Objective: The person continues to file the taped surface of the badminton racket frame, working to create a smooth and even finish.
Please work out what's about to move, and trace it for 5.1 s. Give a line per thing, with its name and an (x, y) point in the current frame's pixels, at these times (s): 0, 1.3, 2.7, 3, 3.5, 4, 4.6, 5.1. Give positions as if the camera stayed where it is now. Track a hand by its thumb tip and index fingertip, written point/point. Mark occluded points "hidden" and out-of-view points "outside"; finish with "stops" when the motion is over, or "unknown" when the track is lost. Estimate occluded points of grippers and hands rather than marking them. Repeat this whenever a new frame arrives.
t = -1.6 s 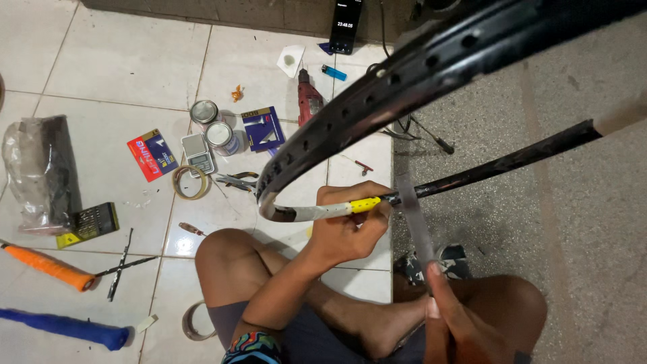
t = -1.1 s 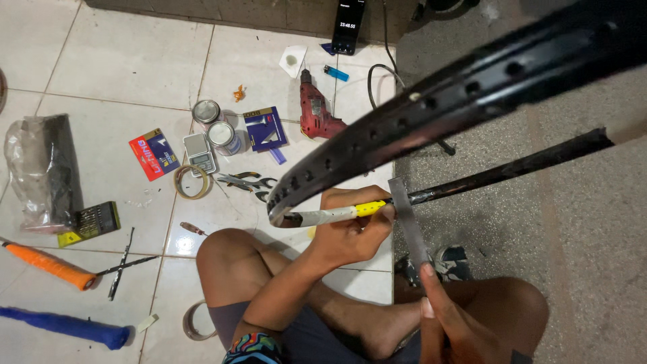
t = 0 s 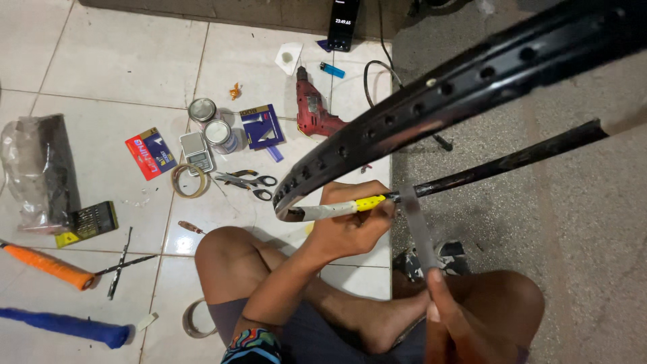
black, white and yellow badminton racket: (369, 203) (360, 188) (362, 181) (361, 179) (372, 182) (366, 177) (378, 178) (372, 182)
metal file with blue handle: (427, 257) (430, 244) (426, 236) (410, 235) (413, 161) (416, 236) (404, 156) (455, 235)
left hand: (390, 202)/(382, 219) (378, 190)/(383, 211) (382, 180)/(380, 204) (381, 178)/(371, 202) (390, 183)/(385, 204) (382, 180)/(381, 201) (391, 179)/(381, 200) (385, 188)/(379, 202)
right hand: (437, 305)/(442, 267) (446, 284)/(438, 265) (435, 279)/(433, 255) (419, 276)/(419, 248) (414, 215)/(416, 181) (418, 279)/(421, 251) (404, 201)/(407, 175) (458, 277)/(464, 252)

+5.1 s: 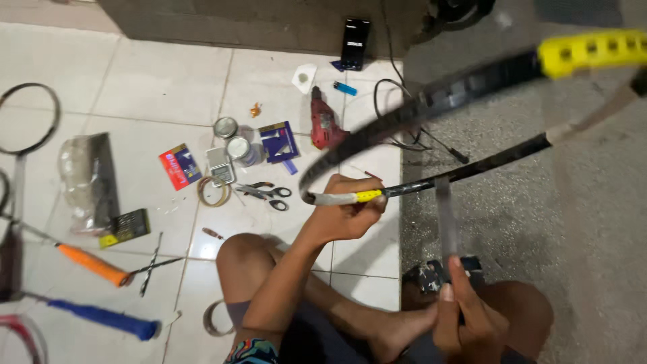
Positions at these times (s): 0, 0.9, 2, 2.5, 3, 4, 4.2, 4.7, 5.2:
black, white and yellow badminton racket: (368, 195) (393, 201) (383, 200) (408, 212) (395, 226) (406, 227) (400, 232) (394, 259) (397, 265)
metal file with blue handle: (450, 246) (453, 253) (431, 240) (465, 209) (447, 265) (444, 219) (462, 259) (453, 302) (440, 311)
left hand: (379, 201)/(374, 214) (402, 209)/(406, 211) (396, 199)/(382, 208) (423, 209)/(407, 218) (404, 221)/(398, 227) (423, 218)/(402, 235) (409, 228)/(393, 235) (404, 248)/(395, 258) (411, 255)/(401, 265)
right hand: (451, 286)/(457, 263) (464, 298)/(462, 269) (447, 283)/(444, 275) (471, 255)/(470, 229) (460, 302)/(455, 279) (456, 260)/(444, 230) (471, 296)/(466, 276) (467, 336)/(458, 314) (450, 341)/(444, 320)

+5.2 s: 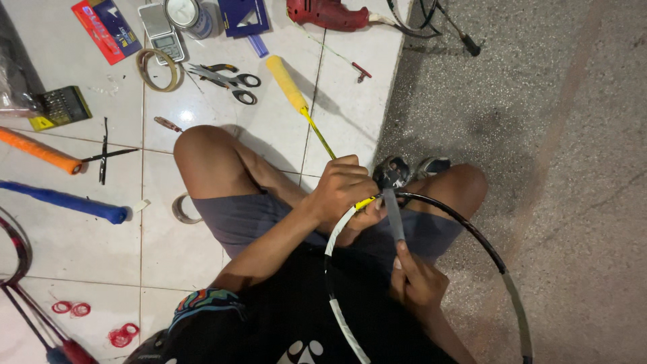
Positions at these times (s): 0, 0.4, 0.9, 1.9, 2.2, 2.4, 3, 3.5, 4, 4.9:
black, white and yellow badminton racket: (364, 203) (369, 208) (365, 202) (365, 197) (363, 197) (366, 197) (363, 186) (366, 182) (376, 181) (377, 161)
metal file with blue handle: (398, 235) (389, 198) (407, 235) (405, 205) (405, 227) (400, 225) (430, 215) (405, 220) (413, 168) (414, 143)
left hand: (380, 196)/(368, 203) (381, 201)/(360, 206) (385, 190)/(368, 202) (383, 188)/(363, 195) (379, 187)/(358, 196) (384, 189)/(363, 196) (379, 178)/(366, 182) (383, 176)/(363, 183) (390, 172)/(370, 182) (404, 155)/(374, 171)
right hand: (401, 259)/(400, 244) (391, 229)/(391, 208) (407, 266)/(412, 247) (404, 244)/(407, 222) (406, 265)/(408, 241) (406, 264)/(403, 237) (426, 257)/(436, 233) (408, 255)/(407, 234) (411, 211)/(414, 189) (425, 181)/(410, 156)

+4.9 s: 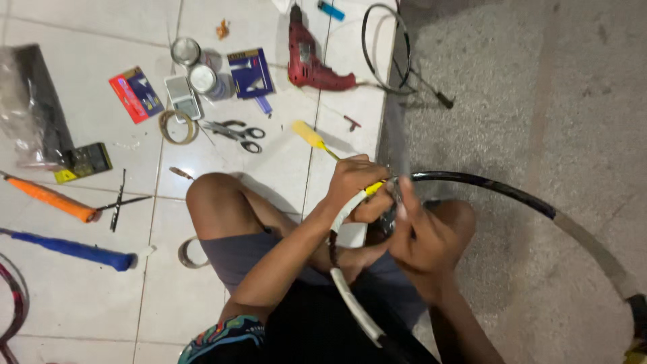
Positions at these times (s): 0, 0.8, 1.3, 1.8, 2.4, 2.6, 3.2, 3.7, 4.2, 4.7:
black, white and yellow badminton racket: (373, 188) (366, 171) (347, 161) (344, 159) (355, 133) (375, 135) (336, 151) (389, 138) (404, 162) (393, 129)
metal file with blue handle: (402, 170) (403, 201) (427, 191) (397, 186) (532, 185) (501, 174) (382, 144) (500, 142) (519, 148) (517, 141)
left hand: (395, 182)/(371, 197) (388, 168)/(375, 184) (369, 159)/(359, 175) (377, 151)/(364, 174) (377, 142)/(372, 155) (384, 129)/(370, 153) (384, 137)/(361, 182) (167, 168)/(194, 85) (253, 179)/(245, 154) (274, 117)/(266, 99)
right hand: (414, 202)/(400, 181) (410, 242)/(409, 213) (431, 230)/(432, 208) (408, 229)/(402, 201) (499, 210)/(465, 206) (522, 167)/(494, 177) (354, 166)/(369, 165) (422, 153)/(450, 165) (431, 158)/(460, 173) (451, 151)/(484, 161)

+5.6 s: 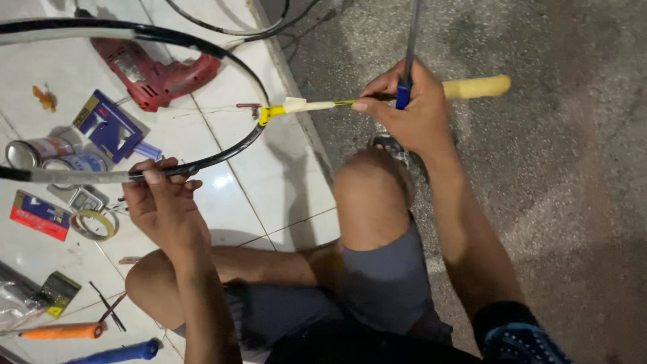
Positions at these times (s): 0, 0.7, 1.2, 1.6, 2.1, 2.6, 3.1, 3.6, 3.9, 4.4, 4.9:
black, white and yellow badminton racket: (267, 114) (285, 122) (300, 139) (321, 117) (305, 115) (264, 120) (265, 120) (265, 114) (260, 112) (255, 112) (250, 111)
metal file with blue handle: (410, 53) (411, 35) (398, 72) (399, 55) (381, 67) (400, 80) (361, 153) (355, 148) (348, 147) stops
left hand: (148, 172)/(151, 165) (149, 155)/(142, 155) (142, 182)/(171, 170) (232, 170)/(233, 167) (196, 137)/(202, 121) (232, 141)/(233, 125) (236, 123)/(235, 107) (220, 101)/(211, 130) (230, 106)/(229, 96) (237, 108)/(226, 95) (245, 112)/(237, 94)
right hand: (357, 100)/(386, 91) (374, 97)/(400, 90) (369, 113)/(375, 105) (376, 92)/(386, 92) (363, 100)/(376, 98) (387, 107)/(390, 120) (379, 184)/(375, 155) (369, 177)/(358, 157) (367, 176)/(352, 156) (367, 181)/(352, 155) (360, 181)/(349, 156)

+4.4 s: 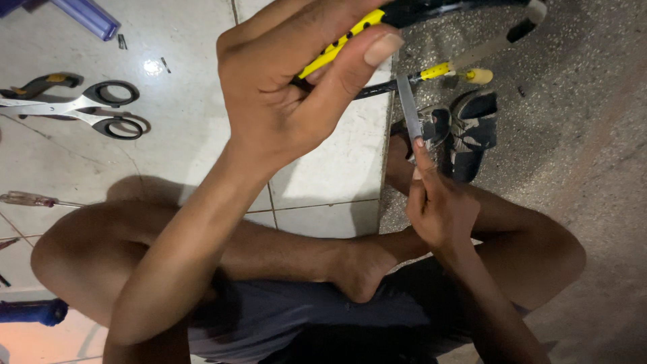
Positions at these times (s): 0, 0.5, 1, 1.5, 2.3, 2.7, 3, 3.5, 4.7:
black, white and yellow badminton racket: (435, 72) (433, 68) (427, 55) (434, 48) (411, 68) (391, 65) (385, 60) (376, 63) (387, 63)
metal file with blue handle: (414, 129) (414, 127) (412, 125) (408, 107) (424, 123) (407, 134) (400, 143) (414, 81) (397, 60)
left hand: (386, 40)/outside (415, 63)/(424, 11) (413, 57)/(424, 8) (414, 65)/(429, 14) (365, 100)/(373, 59) (369, 120)/(374, 81) (371, 115)/(374, 71) (368, 102)/(354, 49) (316, 4)/outside
right hand: (424, 181)/(420, 142) (415, 178)/(415, 142) (414, 178)/(412, 139) (414, 163)/(406, 123) (422, 169)/(426, 138) (415, 171)/(409, 143) (409, 171)/(405, 133) (415, 133)/(415, 94) (406, 115)/(402, 85)

